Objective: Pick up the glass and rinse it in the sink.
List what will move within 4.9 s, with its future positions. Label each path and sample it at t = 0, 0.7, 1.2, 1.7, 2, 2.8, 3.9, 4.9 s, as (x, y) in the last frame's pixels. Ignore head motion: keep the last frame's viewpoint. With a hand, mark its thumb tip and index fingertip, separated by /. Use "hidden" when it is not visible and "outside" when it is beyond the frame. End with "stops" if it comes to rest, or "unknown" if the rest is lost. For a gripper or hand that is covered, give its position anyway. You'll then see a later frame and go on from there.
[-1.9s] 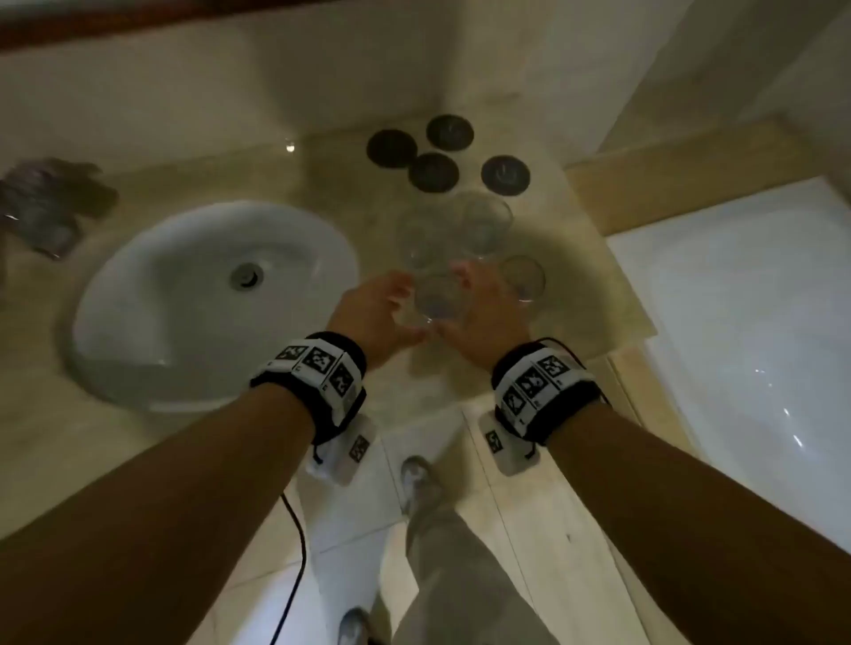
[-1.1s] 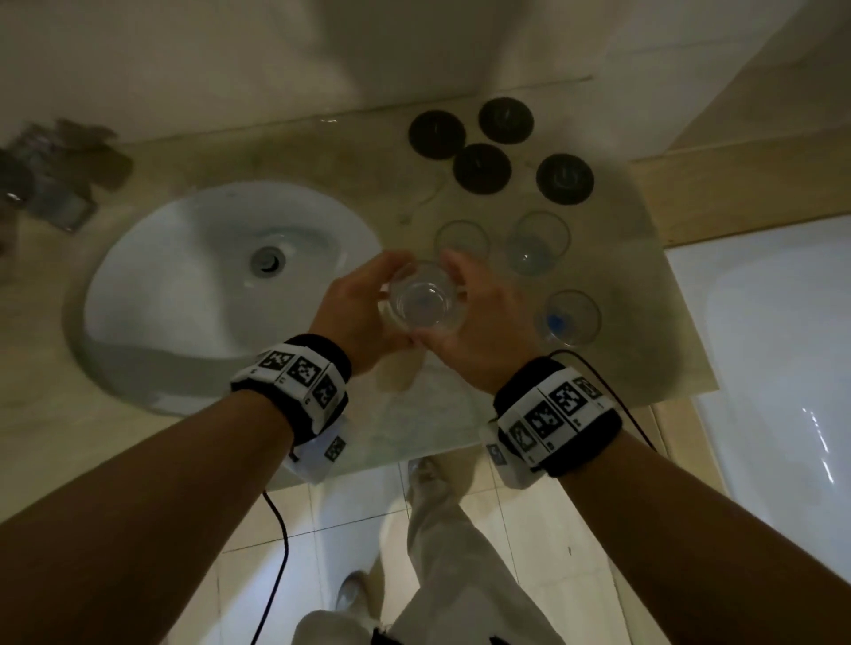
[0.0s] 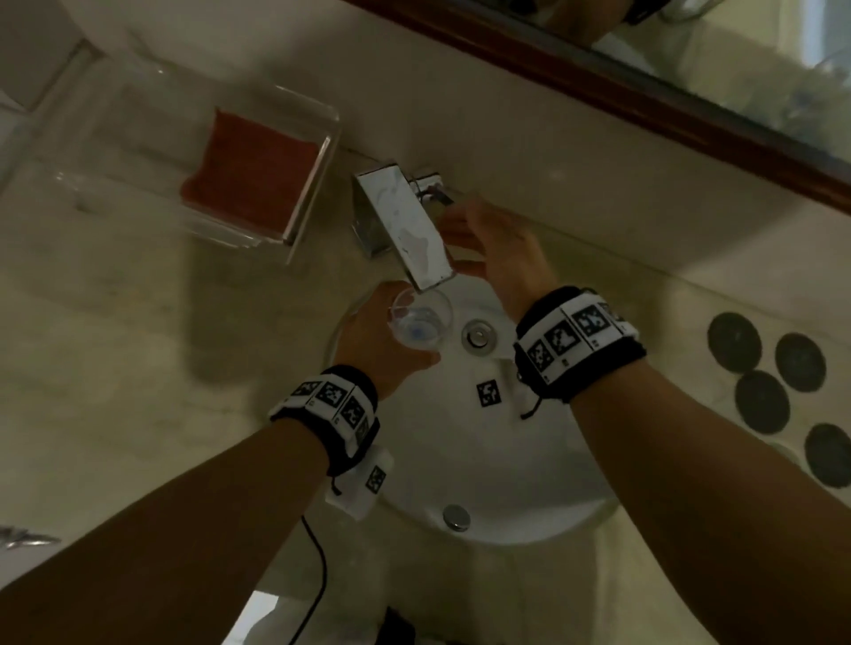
clear drinking glass: (420, 321) (420, 317) (423, 318) (429, 367) (426, 359) (425, 320) (445, 371) (425, 374)
left hand: (439, 353)/(412, 302) (439, 350)/(417, 294) (438, 354)/(411, 294) (430, 323)/(412, 368) (433, 302)/(413, 341) (451, 333)/(421, 302) (438, 325)/(422, 370) (433, 341)/(416, 359)
right hand: (471, 206)/(447, 218) (442, 355)/(439, 301) (419, 354)/(429, 296) (425, 341)/(434, 361) (424, 325)/(434, 349) (434, 349)/(437, 308) (446, 327)/(452, 362) (441, 249)/(460, 220)

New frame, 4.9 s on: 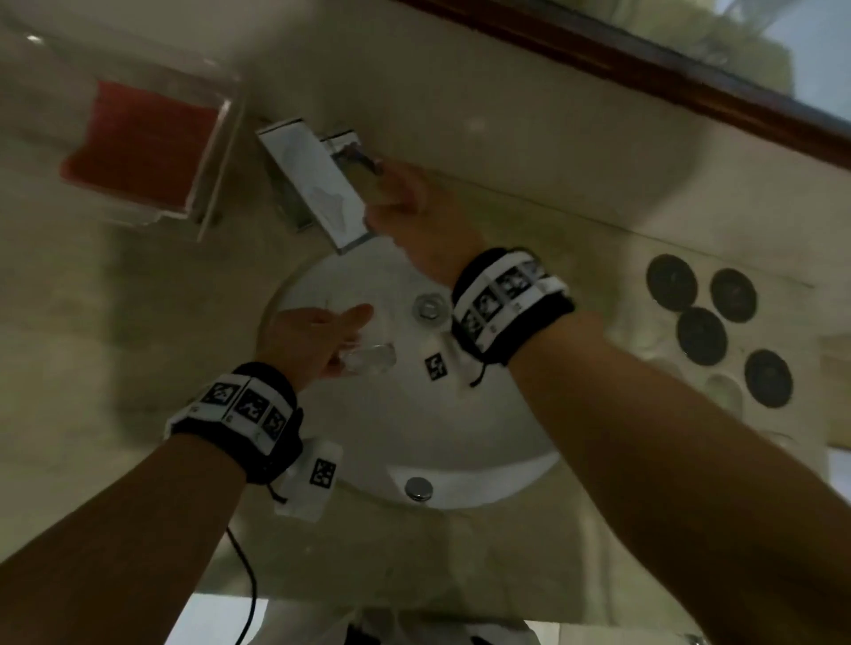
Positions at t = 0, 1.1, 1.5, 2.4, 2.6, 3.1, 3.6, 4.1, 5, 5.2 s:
clear drinking glass: (364, 343) (645, 366) (647, 361) (642, 351) stops
clear drinking glass: hidden (716, 450) (706, 448) (454, 321) (375, 312) (357, 285) (359, 289) (368, 287) (362, 295) (358, 301)
left hand: (369, 307)/(356, 330) (655, 414)/(659, 346) (657, 403)/(654, 335) (469, 367)/(452, 293) (401, 348)/(368, 288) (378, 321)/(346, 265) (387, 326)/(350, 261) (365, 294)/(357, 284) (351, 272)/(344, 282) (352, 274)/(355, 284)
right hand: (358, 205)/(381, 177) (678, 460)/(733, 415) (679, 460)/(726, 419) (454, 323)/(481, 275) (429, 229)/(418, 215) (378, 176)/(362, 158) (365, 329)/(369, 271) (361, 307)/(384, 278) (358, 279)/(368, 302) (358, 281)/(366, 304)

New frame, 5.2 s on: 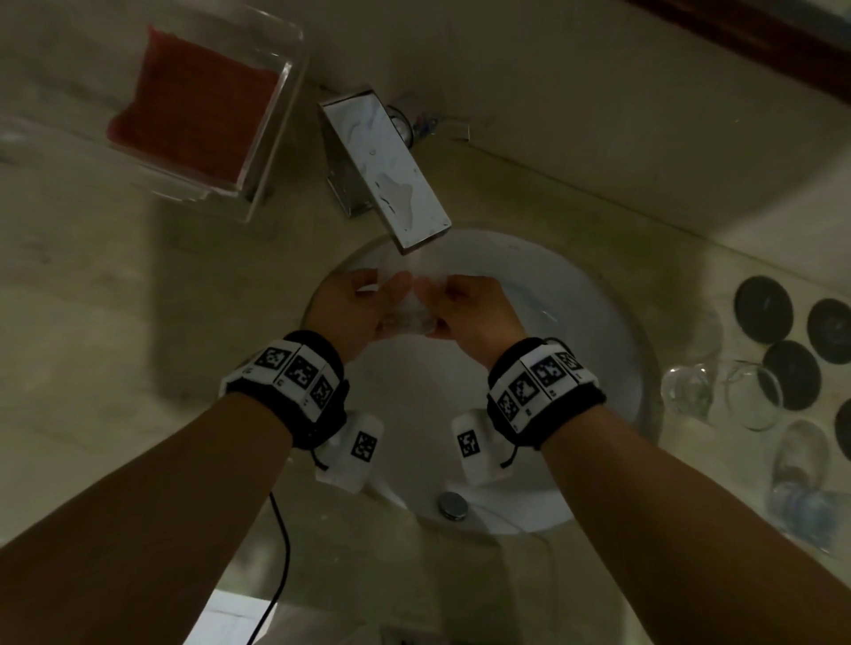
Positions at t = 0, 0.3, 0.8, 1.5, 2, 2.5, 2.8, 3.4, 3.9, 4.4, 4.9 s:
clear drinking glass: (410, 301) (414, 289) (415, 285) (416, 324) (411, 307) (411, 351) (457, 374) (727, 498) (732, 500) stops
clear drinking glass: (811, 516) (811, 516) (811, 516) (811, 516) (811, 516) (811, 516) (811, 516) (811, 516) (814, 503) (796, 505) outside
left hand: (407, 271)/(407, 282) (423, 313)/(404, 271) (423, 327)/(405, 263) (423, 274)/(403, 289) (429, 293)/(412, 289) (429, 299)/(411, 337) (495, 342)/(463, 353) (729, 556)/(753, 474) (750, 555)/(759, 470) (799, 559)/(793, 462) (735, 542)/(749, 437)
right hand: (413, 279)/(416, 304) (408, 311)/(418, 277) (420, 332)/(431, 270) (421, 281)/(432, 314) (439, 188)/(475, 131) (450, 199)/(458, 161) (511, 315)/(518, 285) outside (828, 547)/outside (804, 535)/outside outside

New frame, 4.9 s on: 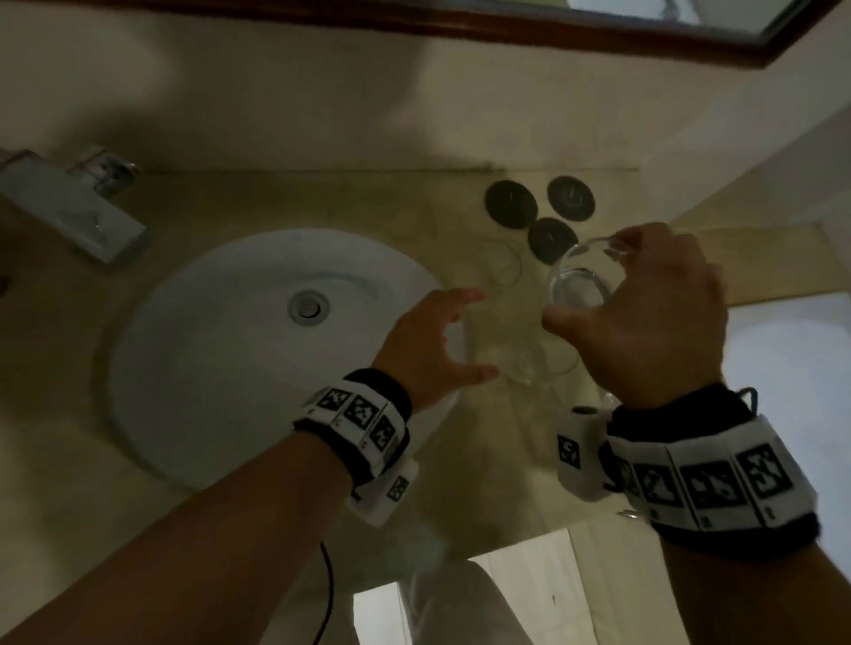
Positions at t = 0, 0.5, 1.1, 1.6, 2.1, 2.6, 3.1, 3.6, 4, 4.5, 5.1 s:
clear drinking glass: (589, 277) (271, 281) (190, 307) (193, 299) (211, 324) (210, 325) (202, 312) (207, 294) (209, 296) (207, 330) (202, 348)
chrome faucet lever: (117, 169) (117, 169) (117, 167) (142, 158) (142, 158) (142, 158) (142, 158) (142, 158) (142, 158) (142, 158) (132, 171)
left hand: (499, 368)/(482, 289) (283, 329)/(244, 245) (205, 329)/(156, 288) (212, 324)/(160, 278) (187, 298)/(200, 333) (170, 286)/(194, 310) (183, 300)/(183, 298) (206, 322)/(176, 275) (209, 323)/(182, 283) (187, 282)/(210, 305) (185, 288)/(203, 326)
right hand: (540, 303)/(610, 242) (210, 324)/(258, 233) (168, 216)/(139, 168) (204, 344)/(196, 292) (177, 318)/(217, 322) (161, 291)/(209, 313) (168, 308)/(209, 310) (213, 333)/(215, 275) (218, 331)/(221, 283) (188, 287)/(226, 301) (184, 219)/(162, 162)

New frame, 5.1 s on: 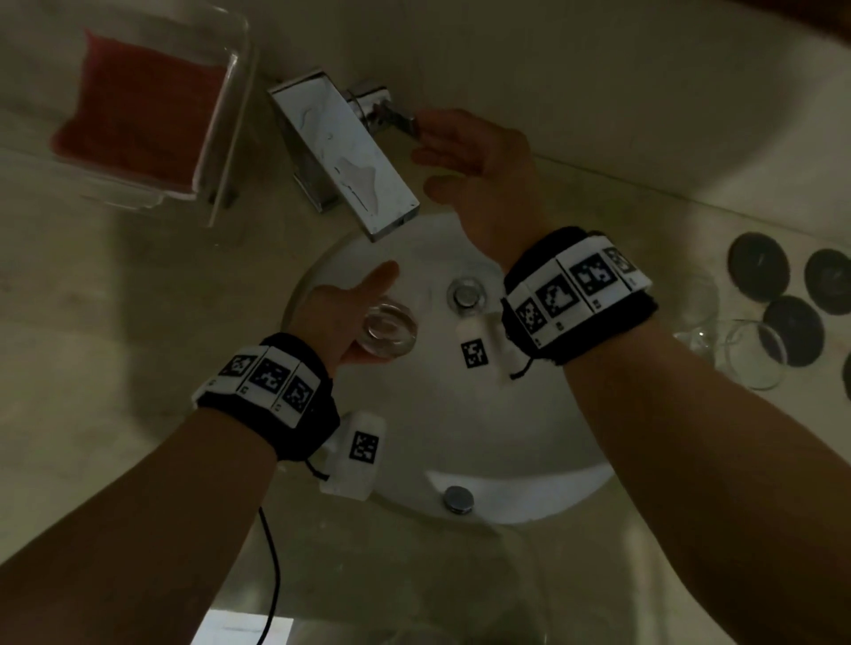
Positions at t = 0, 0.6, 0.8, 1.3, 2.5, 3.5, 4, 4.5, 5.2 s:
clear drinking glass: (386, 327) (505, 341) (627, 405) (684, 527) (680, 537) stops
clear glass with blue spot: (827, 565) (827, 565) (827, 565) (827, 565) (803, 550) (416, 338) (399, 279) (400, 273) (407, 333)
chrome faucet lever: (402, 122) (401, 124) (401, 124) (401, 124) (401, 124) (401, 124) (397, 107) (410, 107) (410, 107)
left hand: (398, 264)/(393, 304) (535, 364)/(514, 312) (650, 471)/(650, 386) (716, 599)/(723, 511) outside (441, 400)/(396, 317) (413, 318)/(374, 251) (419, 312)/(379, 242) (395, 273)/(392, 316)
right hand: (433, 193)/(431, 119) (531, 335)/(541, 329) (651, 457)/(671, 407) (715, 603)/(747, 544) outside (473, 270)/(458, 233) (417, 165)/(400, 127) (393, 317)/(401, 242) (398, 289)/(401, 327)

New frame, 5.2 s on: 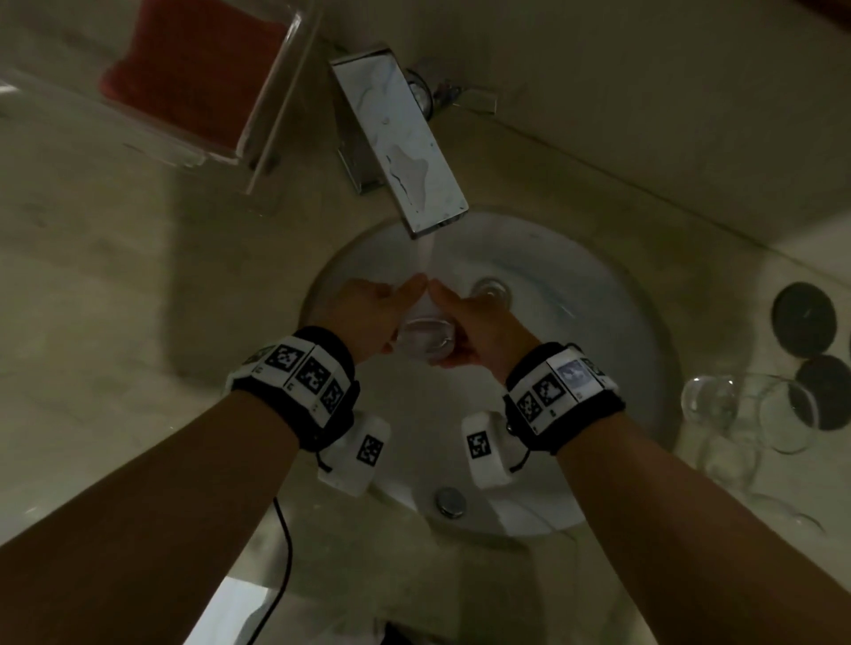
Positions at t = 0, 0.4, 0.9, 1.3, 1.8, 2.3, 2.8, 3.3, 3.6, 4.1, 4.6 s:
clear glass with blue spot: (425, 327) (419, 305) (422, 292) (431, 270) (431, 271) (423, 307) (427, 269) (416, 330) (405, 335) (456, 338) (672, 598)
chrome faucet lever: (473, 98) (473, 98) (473, 98) (473, 98) (473, 98) (473, 98) (473, 98) (471, 98) (465, 107) (464, 119) (464, 119)
left hand: (427, 269)/(415, 311) (417, 256)/(413, 270) (422, 269)/(421, 275) (431, 310)/(416, 237) (433, 315)/(413, 238) (424, 259)/(417, 297) (442, 313)/(425, 243) (422, 277)/(415, 307) (414, 282)/(407, 316) (467, 332)/(454, 292) outside/(664, 534)
right hand: (426, 285)/(422, 322) (427, 264)/(420, 288) (433, 278)/(426, 284) (439, 318)/(444, 254) (438, 321)/(445, 253) (428, 267)/(426, 297) (444, 316)/(443, 256) (460, 159)/(487, 98) (464, 158)/(478, 124) (472, 281)/(461, 292) (609, 632)/(699, 552)

